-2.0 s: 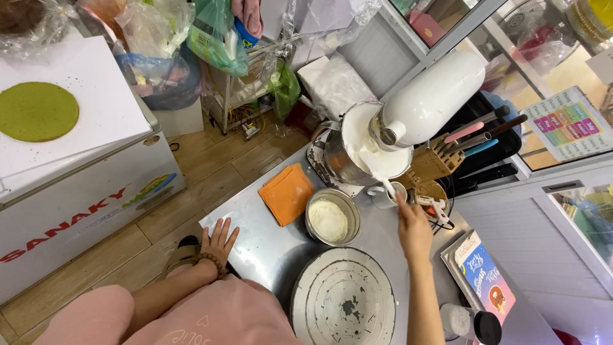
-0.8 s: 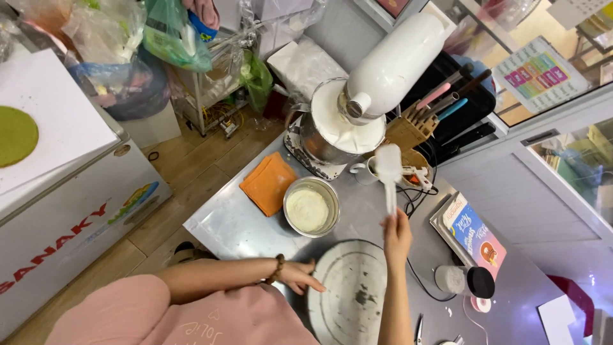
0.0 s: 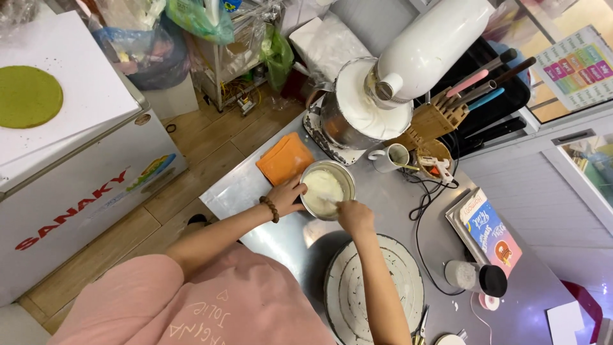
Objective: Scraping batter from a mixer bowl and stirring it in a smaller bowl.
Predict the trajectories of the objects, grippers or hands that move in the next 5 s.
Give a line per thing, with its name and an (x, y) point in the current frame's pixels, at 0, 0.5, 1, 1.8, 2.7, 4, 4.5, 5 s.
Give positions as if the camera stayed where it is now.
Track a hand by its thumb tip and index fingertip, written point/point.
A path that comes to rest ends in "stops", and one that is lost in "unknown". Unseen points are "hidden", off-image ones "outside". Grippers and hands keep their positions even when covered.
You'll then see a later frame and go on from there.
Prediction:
white plastic spatula: (332, 200) (331, 206) (329, 205) (328, 204) (331, 192) (332, 204) (331, 200) (338, 218)
left hand: (305, 208)/(304, 193) (300, 214)/(295, 202) (267, 214)/(266, 188) (248, 205)/(245, 183) (308, 225)/(309, 177) (309, 227)/(306, 171) stops
right hand: (341, 208)/(337, 203) (338, 212)/(338, 211) (336, 211)/(336, 211) (342, 206)/(340, 206) (342, 199)/(339, 198) (345, 210)/(341, 201) (343, 205)/(341, 202) (347, 216)/(352, 224)

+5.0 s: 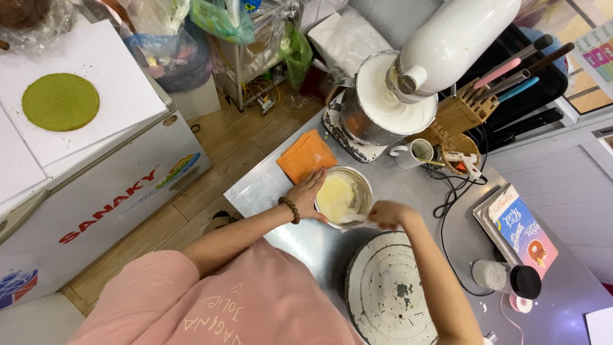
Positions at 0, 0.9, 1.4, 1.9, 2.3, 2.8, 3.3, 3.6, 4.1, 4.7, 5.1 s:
white plastic spatula: (356, 218) (346, 199) (343, 196) (346, 187) (350, 206) (348, 203) (345, 201) (348, 203) (346, 203) (361, 207) (339, 241)
right hand: (366, 216)/(370, 224) (359, 204)/(358, 200) (358, 201)/(356, 196) (356, 194)/(359, 191) (360, 202)/(361, 200) (360, 198)/(359, 196) (354, 197)/(357, 196) (357, 198)/(359, 196) (357, 198)/(355, 195) (362, 239)/(363, 220) (332, 279)/(338, 260)

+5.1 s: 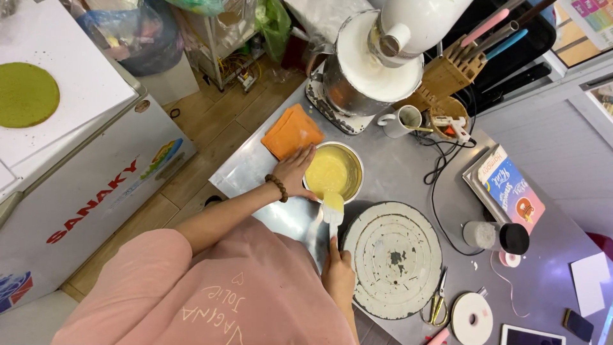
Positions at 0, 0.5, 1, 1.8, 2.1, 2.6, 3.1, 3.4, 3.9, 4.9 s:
white plastic spatula: (333, 218) (331, 205) (384, 203) (393, 103) (399, 101) (396, 87) (411, 113) (447, 152) (324, 140) (275, 135)
small metal bowl of yellow batter: (332, 172) (332, 171) (331, 175) (334, 175) (335, 177) (336, 174) (336, 176) (345, 176) stops
left hand: (315, 201)/(312, 146) (318, 200)/(311, 144) (318, 204)/(312, 148) (323, 206)/(316, 149) (323, 207)/(316, 150) (322, 207)/(315, 150) (322, 206)/(315, 151) (331, 208)/(327, 155) (302, 178)/(303, 192) (264, 170)/(271, 187)
right hand: (329, 256)/(334, 237) (329, 238)/(330, 226) (384, 248)/(388, 231) (414, 121)/(403, 117) (424, 123)/(421, 112) (423, 113)/(416, 97) (421, 155)/(419, 133) (437, 194)/(441, 178) (434, 118)/(421, 109) (419, 56)/(401, 60)

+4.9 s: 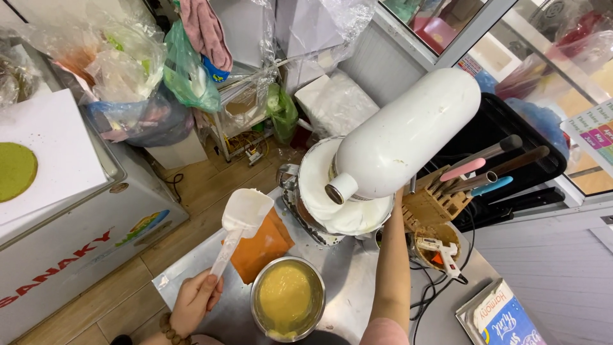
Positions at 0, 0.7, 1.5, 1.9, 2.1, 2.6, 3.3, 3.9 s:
white plastic spatula: (235, 235) (253, 240) (275, 267) (268, 254) (270, 249) (269, 247) (279, 262) (301, 280)
left hand: (211, 274)/(218, 292) (226, 284)/(236, 299) (236, 310)/(235, 331) (238, 298)/(242, 318) (239, 293)/(243, 312) (239, 291)/(243, 311) (245, 308)/(249, 330) (257, 323)/(254, 344)
right hand: (401, 166)/(387, 164) (419, 230)/(396, 216) (428, 206)/(415, 199) (408, 170)/(397, 168) (406, 163)/(394, 162) (406, 160)/(391, 160) (388, 281)/(377, 270) (439, 237)/(423, 226)

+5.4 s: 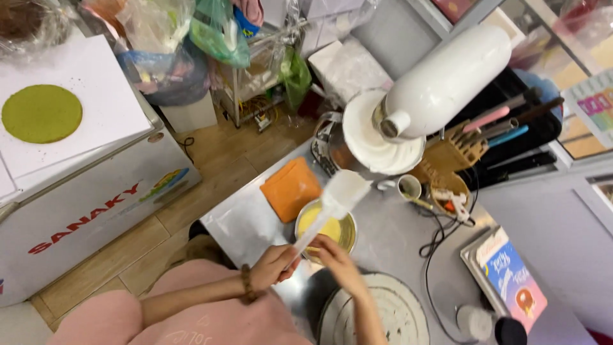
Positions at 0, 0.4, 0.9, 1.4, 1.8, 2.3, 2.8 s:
white plastic spatula: (329, 211) (296, 215) (348, 233) (336, 245) (327, 239) (324, 253) (321, 231)
small metal bowl of yellow batter: (327, 230) (327, 230) (326, 232) (324, 235) (320, 241) stops
left hand: (292, 248)/(292, 268) (304, 270)/(294, 280) (301, 229)/(296, 215) (300, 229)/(301, 208) (301, 227)/(308, 208) (303, 224)/(310, 208) (303, 222)/(309, 206)
right hand: (322, 246)/(311, 237) (299, 250)/(299, 239) (366, 243)/(365, 237) (359, 254)/(353, 248) (341, 245)/(341, 243) (340, 248)/(337, 246) (336, 242)/(333, 237)

